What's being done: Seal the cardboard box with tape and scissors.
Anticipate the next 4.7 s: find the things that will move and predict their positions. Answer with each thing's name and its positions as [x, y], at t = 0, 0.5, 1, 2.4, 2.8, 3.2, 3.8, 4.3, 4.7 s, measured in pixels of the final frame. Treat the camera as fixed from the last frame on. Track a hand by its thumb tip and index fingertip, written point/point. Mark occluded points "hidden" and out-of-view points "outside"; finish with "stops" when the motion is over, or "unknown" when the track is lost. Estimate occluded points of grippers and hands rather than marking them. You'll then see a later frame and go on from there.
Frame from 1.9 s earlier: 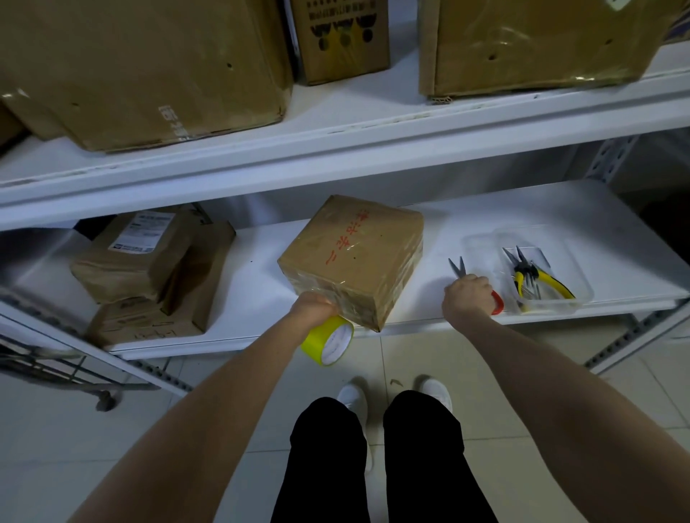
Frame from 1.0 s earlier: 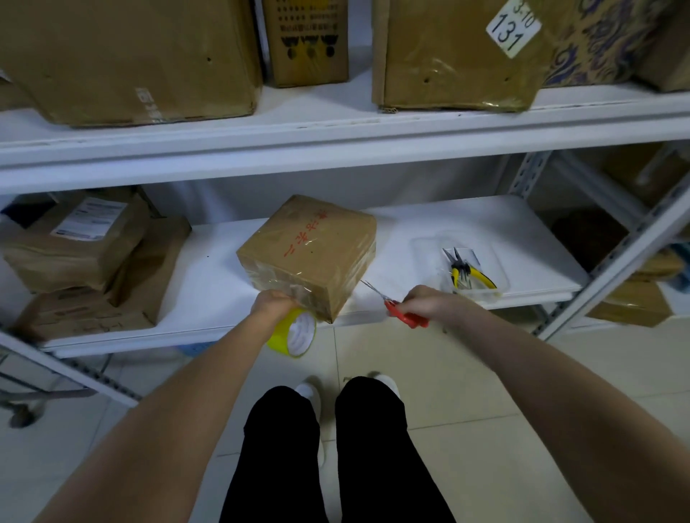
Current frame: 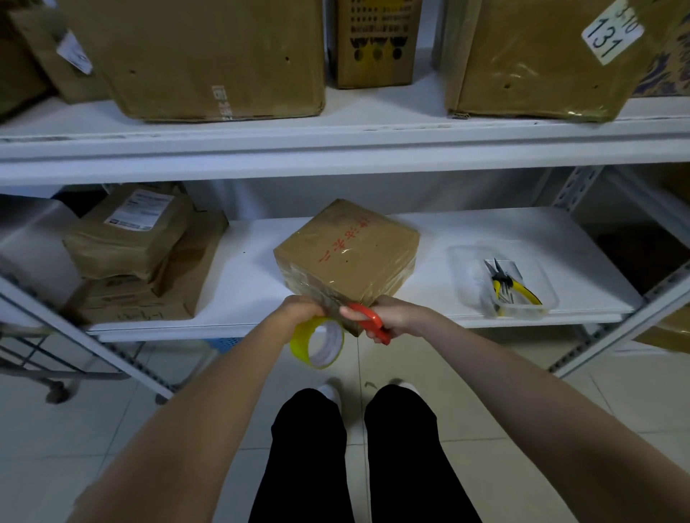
small cardboard box with red writing and shipping label: [347, 258] [347, 258] [347, 258] [352, 248] [357, 238] [362, 242] [362, 242] [362, 242] [352, 239]
yellow tape roll: [317, 341] [285, 334] [306, 321] [297, 323] [298, 319] [263, 299] [232, 285] [225, 290] [219, 294]
red-handled scissors: [362, 318] [371, 316] [426, 325] [423, 293] stops
left hand: [335, 314]/[325, 309] [302, 308]/[299, 303] [318, 295]/[326, 296] [309, 293]/[308, 294] [303, 287]/[305, 289] [261, 272]/[249, 258] [242, 271]/[227, 288] [238, 272]/[220, 270] [309, 276]/[317, 264]
right hand: [338, 311]/[361, 325] [346, 316]/[364, 322] [407, 342]/[426, 338] [341, 275]/[335, 259] [330, 274]/[326, 273] [272, 268]/[276, 276] [257, 281]/[258, 283] [266, 284]/[261, 274] [374, 307]/[381, 304]

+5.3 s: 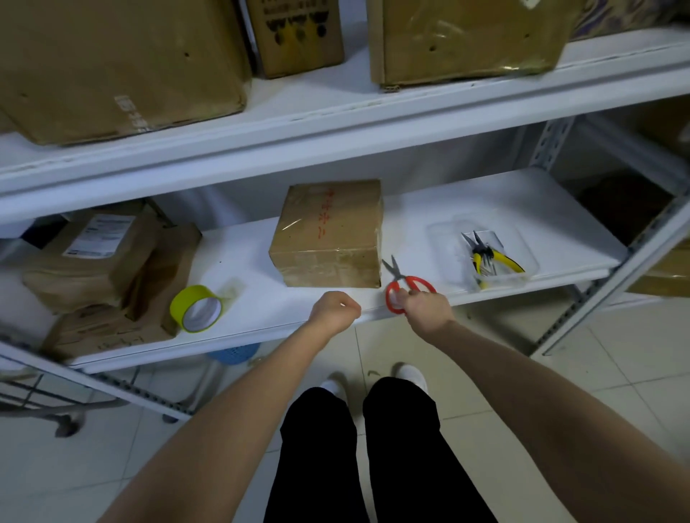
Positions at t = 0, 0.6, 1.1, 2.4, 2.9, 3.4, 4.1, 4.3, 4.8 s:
small cardboard box with red writing and shipping label: [329, 233] [329, 233] [329, 233] [339, 227] [338, 224] [369, 237] [355, 238] [355, 243] [374, 247]
red-handled scissors: [403, 286] [395, 292] [329, 336] [252, 297] stops
left hand: [355, 310]/[362, 311] [349, 322]/[349, 324] [345, 322]/[346, 338] [321, 262]/[308, 231] [313, 280]/[316, 253] [307, 224]/[311, 220] [325, 246]/[319, 212] [319, 245]/[316, 236] [366, 276]/[371, 250]
right hand: [415, 308]/[396, 284] [392, 294]/[409, 299] [333, 344]/[330, 342] [441, 275]/[463, 260] [403, 234]/[409, 238] [418, 244]/[410, 257] [367, 222]/[389, 227] [392, 232]/[393, 226] [412, 208]/[419, 239]

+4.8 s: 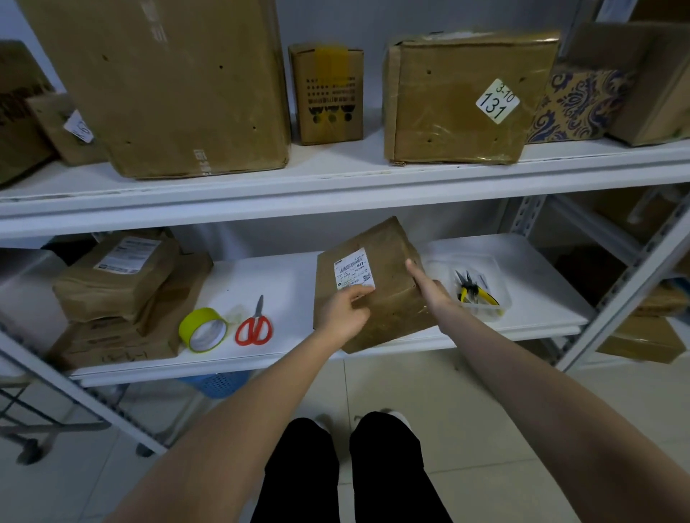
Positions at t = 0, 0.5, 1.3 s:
small cardboard box with red writing and shipping label: [372, 286] [351, 291] [340, 282]
left hand: [364, 309]/[370, 287] [315, 315]/[301, 314] [303, 301]/[296, 299]
right hand: [407, 254]/[411, 283] [393, 316]/[394, 300] [379, 294]/[385, 278]

